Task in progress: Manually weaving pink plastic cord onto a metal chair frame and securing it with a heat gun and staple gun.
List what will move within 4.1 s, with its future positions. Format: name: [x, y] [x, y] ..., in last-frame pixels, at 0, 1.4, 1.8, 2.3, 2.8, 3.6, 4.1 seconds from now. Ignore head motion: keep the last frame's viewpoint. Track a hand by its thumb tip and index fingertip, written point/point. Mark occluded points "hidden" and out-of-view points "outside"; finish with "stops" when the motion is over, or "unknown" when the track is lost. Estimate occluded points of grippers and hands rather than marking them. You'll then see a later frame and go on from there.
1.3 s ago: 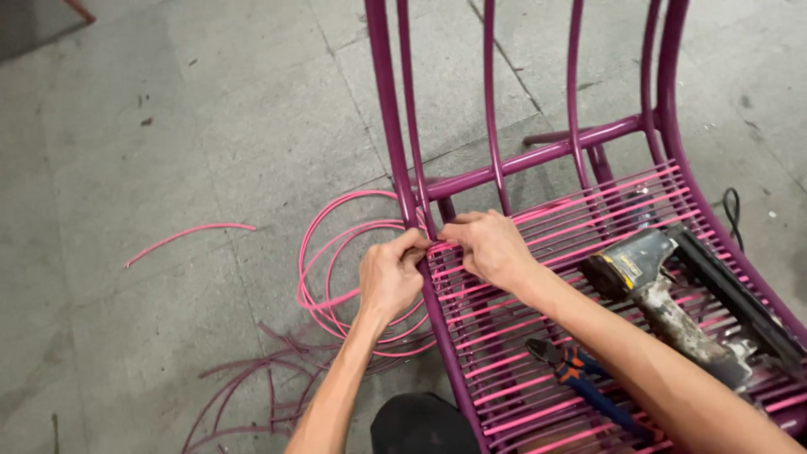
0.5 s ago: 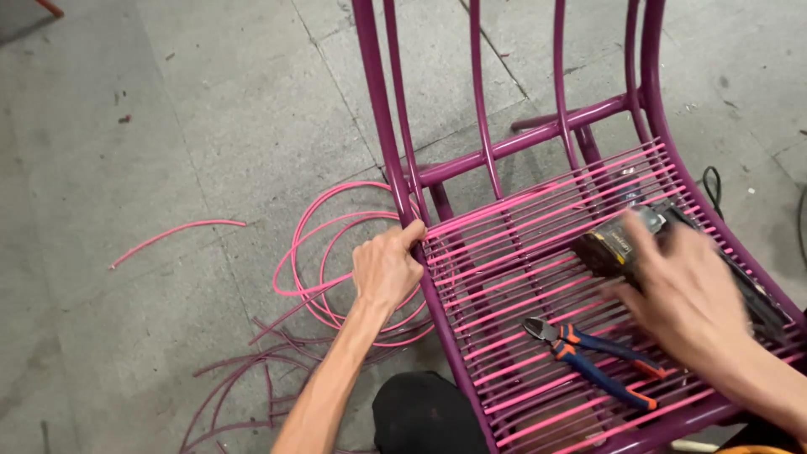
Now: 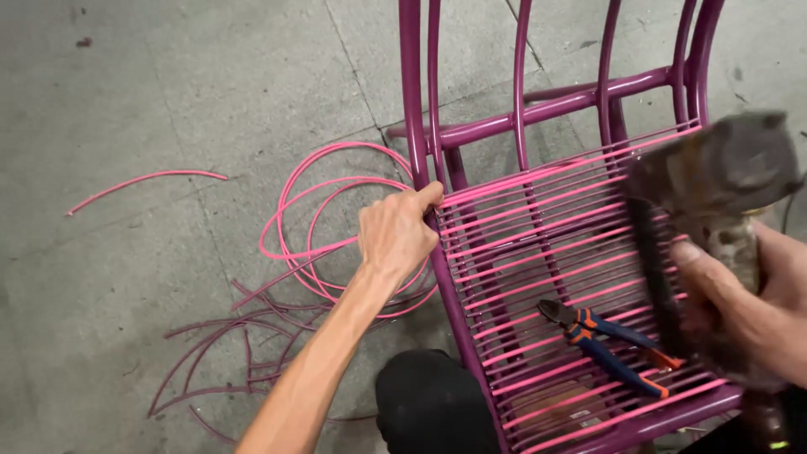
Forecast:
gray pneumatic staple gun: [706, 233] [500, 221] [496, 224] [573, 227] [582, 236] [665, 266] [665, 266]
blue and orange cutting pliers: [600, 340] [600, 340] [600, 340] [600, 340] [600, 340] [593, 328] [487, 255]
coiled pink plastic cord: [343, 235] [322, 239] [326, 243] [339, 245] [336, 246] [352, 245] [359, 242]
left hand: [426, 215]/[435, 202] [422, 229]/[427, 196] [424, 226]/[427, 200] [427, 216]/[430, 203] [423, 216]/[429, 199] [431, 194]/[434, 191] [426, 194]/[433, 205]
right hand: [691, 262]/[712, 282] [490, 257]/[490, 263] [485, 258]/[491, 267] [560, 274]/[572, 282] [577, 273]/[583, 273] [588, 361]/[588, 310] [490, 242]/[452, 254]

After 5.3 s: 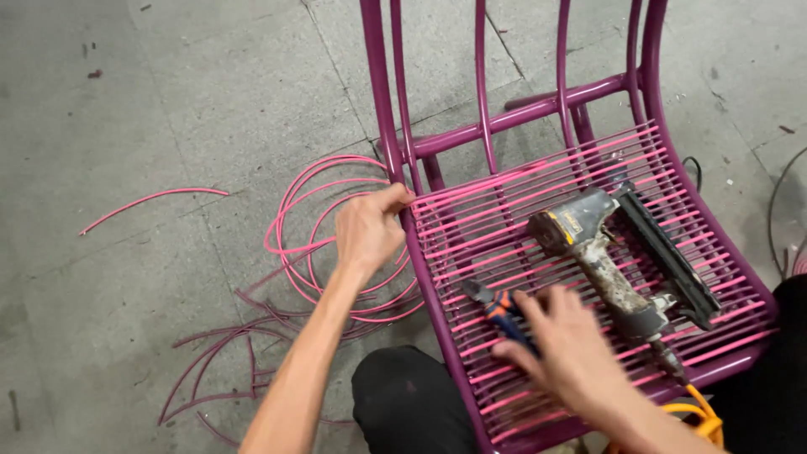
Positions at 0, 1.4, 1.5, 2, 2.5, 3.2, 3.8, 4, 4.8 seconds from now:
gray pneumatic staple gun: [610, 256] [433, 230] [431, 230] [423, 231] [437, 234] [593, 254] [577, 259] stops
blue and orange cutting pliers: [506, 317] [492, 334] [492, 334] [492, 334] [492, 334] [492, 334] [459, 272] [436, 255] [449, 229]
coiled pink plastic cord: [334, 240] [307, 247] [307, 248] [312, 248] [318, 249] [325, 246] [328, 235] [332, 232] [340, 234]
left hand: [389, 210]/[408, 197] [394, 229]/[411, 196] [394, 229]/[411, 196] [395, 227]/[410, 199] [393, 224]/[407, 204] [393, 201]/[409, 192] stops
right hand: [498, 349]/[516, 288] [444, 195]/[455, 253] [442, 197]/[458, 254] [437, 206]/[460, 263] [455, 192]/[460, 260] [564, 268]/[613, 230] [464, 278]/[461, 281] [443, 241]/[419, 250] [446, 252]/[450, 234]

